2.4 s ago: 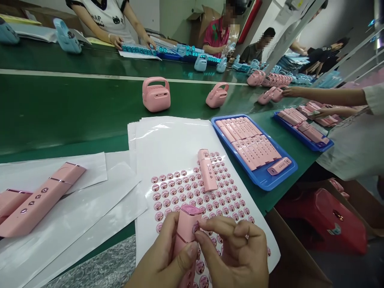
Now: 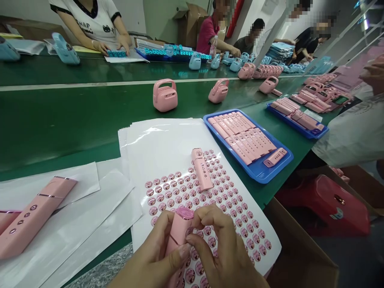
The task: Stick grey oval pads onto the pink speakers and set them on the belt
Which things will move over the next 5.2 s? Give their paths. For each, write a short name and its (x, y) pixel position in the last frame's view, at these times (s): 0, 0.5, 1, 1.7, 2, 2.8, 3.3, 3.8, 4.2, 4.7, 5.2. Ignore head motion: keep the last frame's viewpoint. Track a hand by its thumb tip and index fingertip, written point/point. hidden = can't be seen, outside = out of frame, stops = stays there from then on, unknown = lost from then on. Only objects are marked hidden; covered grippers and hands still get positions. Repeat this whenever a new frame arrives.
pink toy microphone: (177, 250) (174, 248) (175, 252) (175, 249) (176, 250) (180, 251) (180, 256) stops
round pink cartoon sticker: hidden hidden hidden hidden hidden (187, 214) (189, 221) (189, 222) stops
left hand: (190, 234)/(192, 228) (190, 232)/(185, 229) (189, 233)/(188, 227) (187, 229)/(187, 226) (185, 227)/(186, 221) (187, 226)/(184, 209) (187, 226)/(191, 209) (188, 226)/(193, 209) (187, 225)/(191, 207) (187, 226)/(190, 208) (187, 229)/(191, 210)
right hand: (201, 230)/(199, 226) (199, 231)/(200, 233) (197, 225)/(188, 231) (195, 222)/(188, 234) (194, 222)/(185, 236) (191, 211)/(187, 216) (192, 211)/(191, 222) (194, 213)/(190, 225) (193, 213)/(187, 226) (196, 209)/(187, 224) (192, 215)/(187, 228)

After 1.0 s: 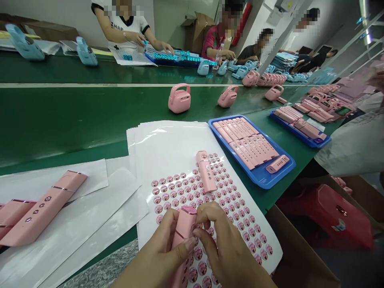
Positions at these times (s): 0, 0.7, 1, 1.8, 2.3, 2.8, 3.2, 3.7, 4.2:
pink toy microphone: (182, 248) (182, 246) (183, 246) (186, 249) (186, 253) stops
round pink cartoon sticker: hidden hidden hidden (194, 213) (196, 219) (195, 221) stops
left hand: (197, 231)/(194, 225) (194, 227)/(192, 225) (192, 225)/(192, 220) (194, 224)/(190, 208) (194, 224)/(197, 209) (194, 224)/(198, 209) (194, 224)/(197, 207) (194, 224)/(195, 208) (194, 228)/(197, 210)
right hand: (203, 224)/(196, 228) (200, 222)/(194, 232) (200, 221)/(192, 233) (197, 210)/(194, 214) (199, 210)/(198, 221) (201, 213)/(196, 223) (200, 213)/(194, 224) (203, 208)/(195, 222) (199, 214)/(194, 226)

